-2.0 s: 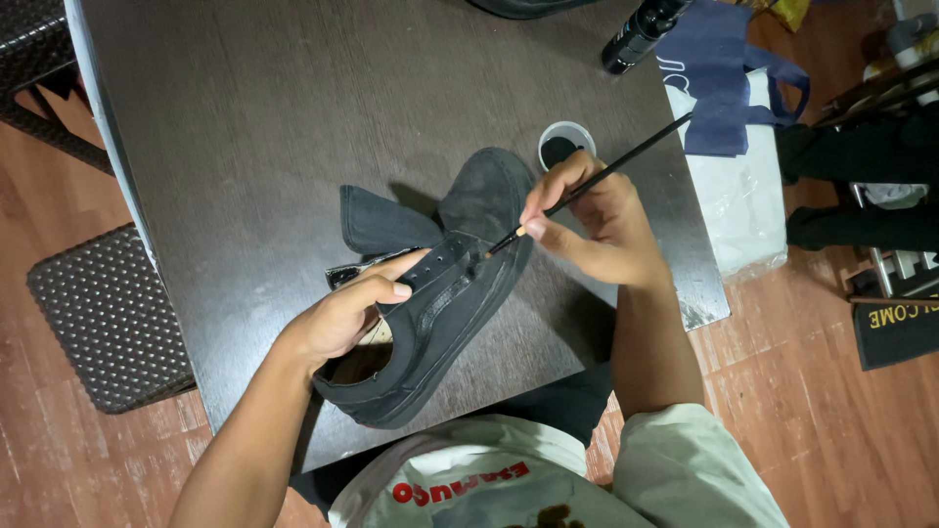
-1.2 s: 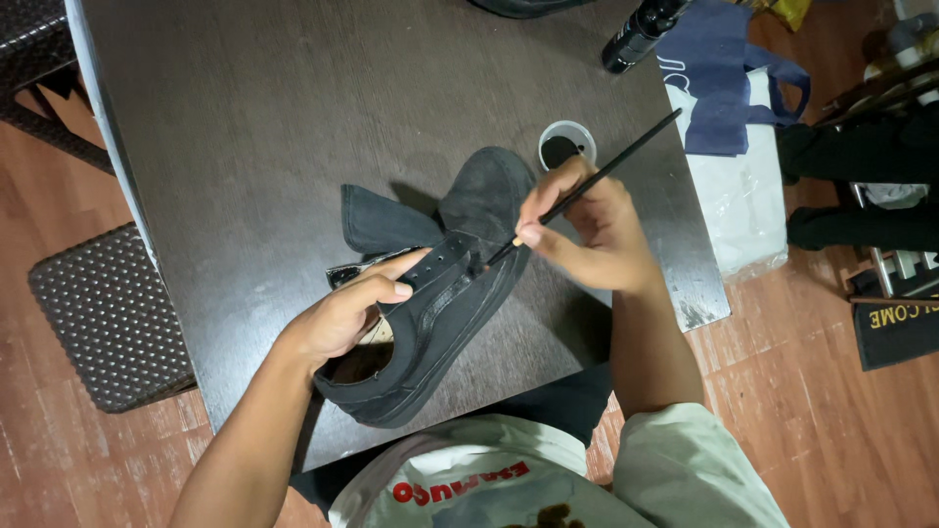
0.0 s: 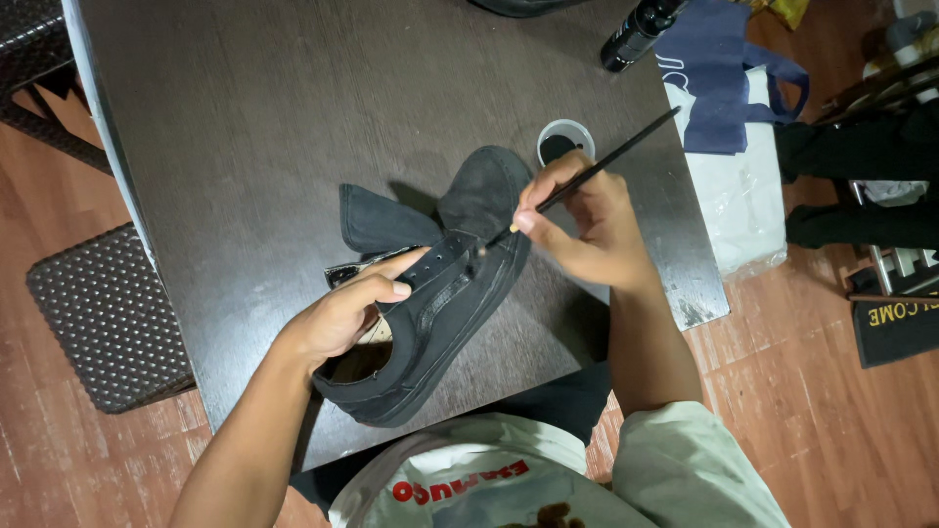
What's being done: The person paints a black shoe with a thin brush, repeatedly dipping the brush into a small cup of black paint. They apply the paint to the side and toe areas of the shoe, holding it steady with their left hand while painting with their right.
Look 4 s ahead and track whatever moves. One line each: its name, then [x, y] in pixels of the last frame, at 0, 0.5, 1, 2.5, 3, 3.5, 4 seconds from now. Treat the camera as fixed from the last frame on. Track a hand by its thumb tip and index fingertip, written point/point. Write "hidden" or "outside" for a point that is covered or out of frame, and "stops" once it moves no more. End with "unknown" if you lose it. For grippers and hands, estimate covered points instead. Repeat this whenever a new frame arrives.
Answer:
thin black paintbrush: [580, 179] [589, 184] [580, 183] [574, 232] [684, 127] [635, 123] [631, 123]
left hand: [415, 299]/[450, 247] [398, 301]/[428, 247] [404, 293]/[433, 242] [427, 290]/[450, 228] [389, 281]/[434, 268] [385, 283]/[423, 237] [385, 284]/[426, 237]
right hand: [518, 217]/[533, 200] [523, 224]/[542, 205] [512, 217]/[532, 201] [495, 261]/[511, 251] [628, 129]/[647, 126] [586, 151]/[601, 140] [588, 147]/[601, 138]

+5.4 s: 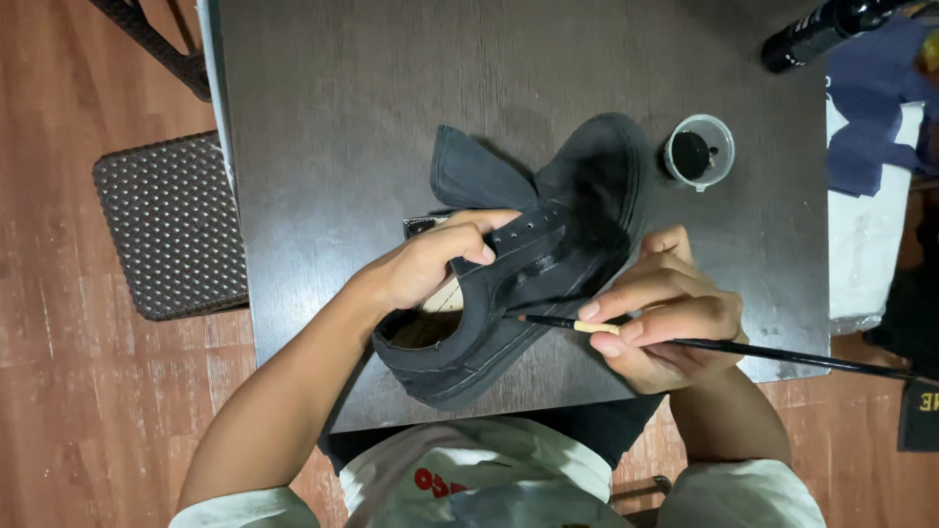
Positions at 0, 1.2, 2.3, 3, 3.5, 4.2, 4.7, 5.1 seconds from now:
thin black paintbrush: [726, 348] [691, 348] [711, 291] [746, 259] [750, 272] [778, 256] [761, 273] [761, 270]
left hand: [490, 256]/[540, 264] [487, 250]/[537, 256] [490, 252]/[536, 262] [490, 264]/[549, 224] [491, 264]/[550, 228] [491, 265]/[550, 232] [489, 268]/[547, 240] [491, 268]/[547, 242]
right hand: [593, 334]/[635, 334] [568, 340]/[607, 333] [598, 285]/[630, 283] [626, 257]/[656, 257] [621, 270]/[656, 267] [655, 249]/[692, 246] [629, 262]/[669, 263] [625, 260]/[664, 261]

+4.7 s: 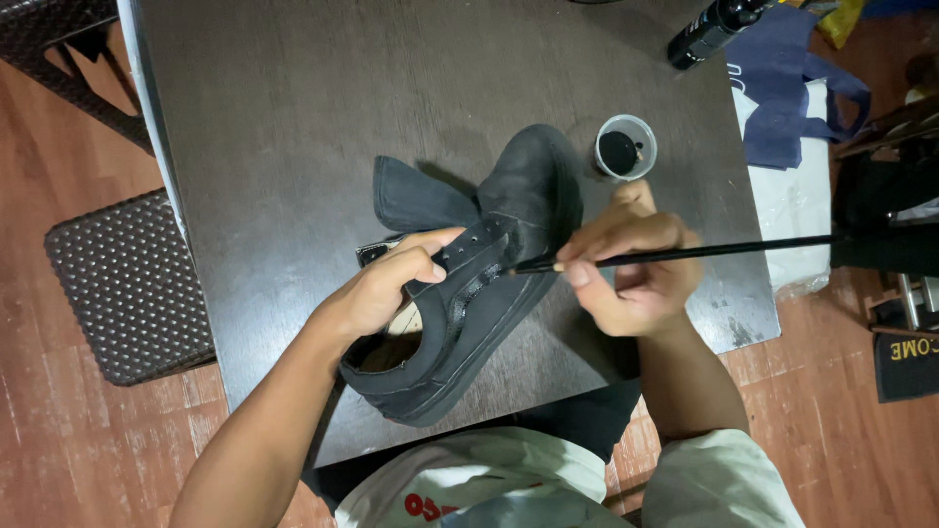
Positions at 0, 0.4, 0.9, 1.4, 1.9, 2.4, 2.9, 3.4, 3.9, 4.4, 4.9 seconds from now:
thin black paintbrush: [675, 254] [675, 251] [689, 247] [669, 258] [676, 222] [601, 328] [621, 299] [633, 269] [660, 243] [694, 209] [602, 354]
left hand: [441, 284]/[494, 250] [443, 284]/[494, 253] [441, 284]/[492, 257] [442, 284]/[491, 259] [441, 288]/[491, 266] [440, 279]/[485, 258] [437, 280]/[483, 261] [438, 280]/[481, 266] [436, 279]/[478, 269] [438, 281]/[481, 273] [433, 272]/[473, 265]
right hand: [562, 260]/[597, 256] [560, 259]/[592, 255] [576, 248]/[607, 247] [556, 262]/[581, 261] [568, 235]/[599, 228] [505, 347]/[523, 347] [519, 315]/[542, 312] [531, 285]/[549, 276] [552, 256]/[574, 249] [582, 226]/[609, 216] [501, 369]/[517, 372]

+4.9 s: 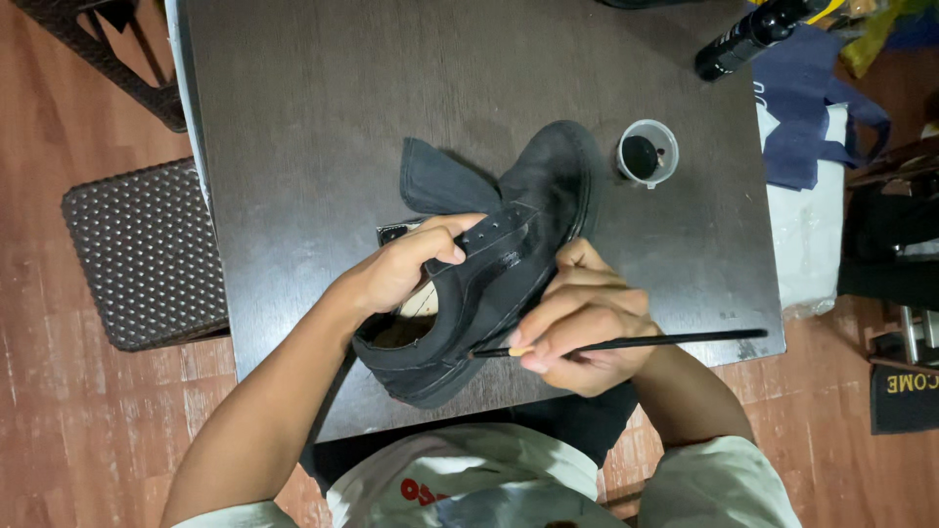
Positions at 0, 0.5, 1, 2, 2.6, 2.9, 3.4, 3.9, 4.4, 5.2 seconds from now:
thin black paintbrush: [618, 343] [660, 299] [643, 286] [786, 134] [743, 126] [742, 125] [751, 222] [713, 243] [632, 222] [658, 244]
left hand: [451, 255]/[491, 252] [448, 256]/[486, 255] [450, 258]/[485, 260] [452, 256]/[502, 217] [445, 255]/[494, 216] [448, 254]/[496, 216] [462, 251]/[508, 246] [458, 317]/[512, 230] [464, 303]/[496, 265] [458, 301]/[480, 273]
right hand: [516, 351]/[532, 356] [550, 297]/[566, 300] [539, 295]/[552, 300] [723, 131]/[737, 132] [679, 147]/[697, 136] [683, 150]/[698, 137] [688, 220]/[723, 211] [633, 281]/[673, 262] [571, 269]/[605, 236] [588, 292]/[621, 262]

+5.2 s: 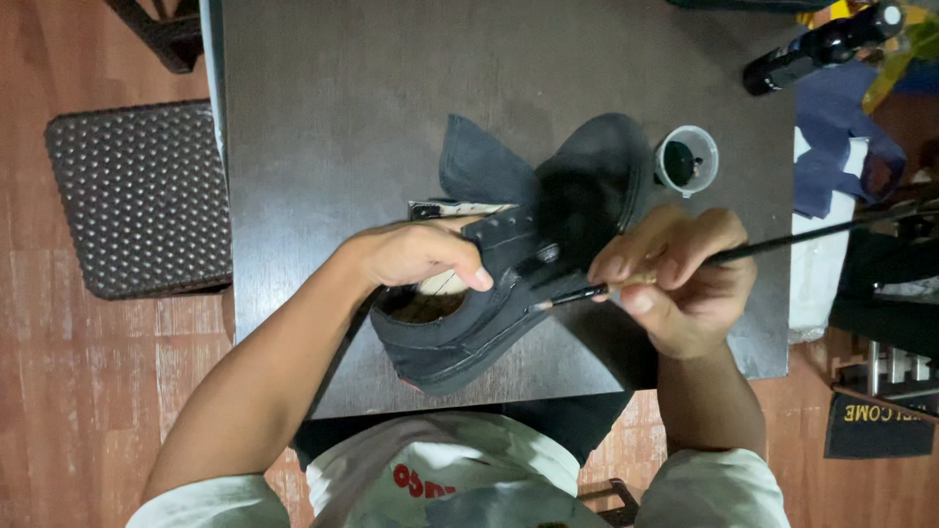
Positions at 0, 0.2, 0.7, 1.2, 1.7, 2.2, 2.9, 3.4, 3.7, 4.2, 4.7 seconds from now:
thin black paintbrush: [722, 257] [686, 314] [661, 384] [681, 356] [687, 339] [697, 320] [692, 322] [731, 251] [712, 262] [691, 280] [698, 263]
left hand: [479, 288]/[506, 263] [480, 284]/[502, 265] [486, 283]/[508, 267] [487, 294]/[509, 271] [484, 290]/[505, 273] [485, 290]/[514, 274] [478, 290]/[505, 273] [461, 298]/[493, 281] [458, 298]/[491, 276] [462, 296]/[490, 276] [444, 290]/[470, 272]
right hand: [638, 298]/[675, 270] [605, 337]/[641, 327] [539, 368]/[563, 381] [561, 342]/[584, 352] [560, 328]/[585, 334] [571, 312]/[601, 318] [572, 320]/[607, 325] [640, 276]/[691, 263] [588, 295]/[626, 277] [566, 294]/[600, 285] [574, 278]/[611, 268]

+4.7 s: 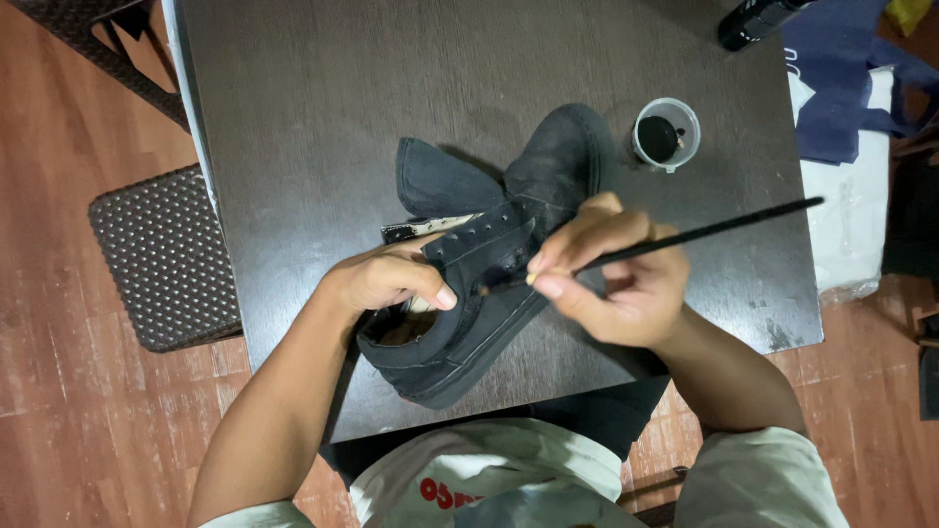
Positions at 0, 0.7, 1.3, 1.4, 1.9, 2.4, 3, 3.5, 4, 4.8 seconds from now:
thin black paintbrush: [651, 245] [673, 211] [643, 228] [657, 211] [665, 214] [648, 227] [670, 187] [673, 204] [665, 205] [662, 222]
right hand: [533, 278]/[565, 264] [559, 249]/[598, 233] [531, 261]/[565, 249] [546, 246]/[576, 231] [550, 245]/[579, 233] [537, 264]/[565, 249] [562, 226]/[590, 211] [556, 245]/[579, 232] [550, 236]/[574, 223] [564, 247]/[586, 241]

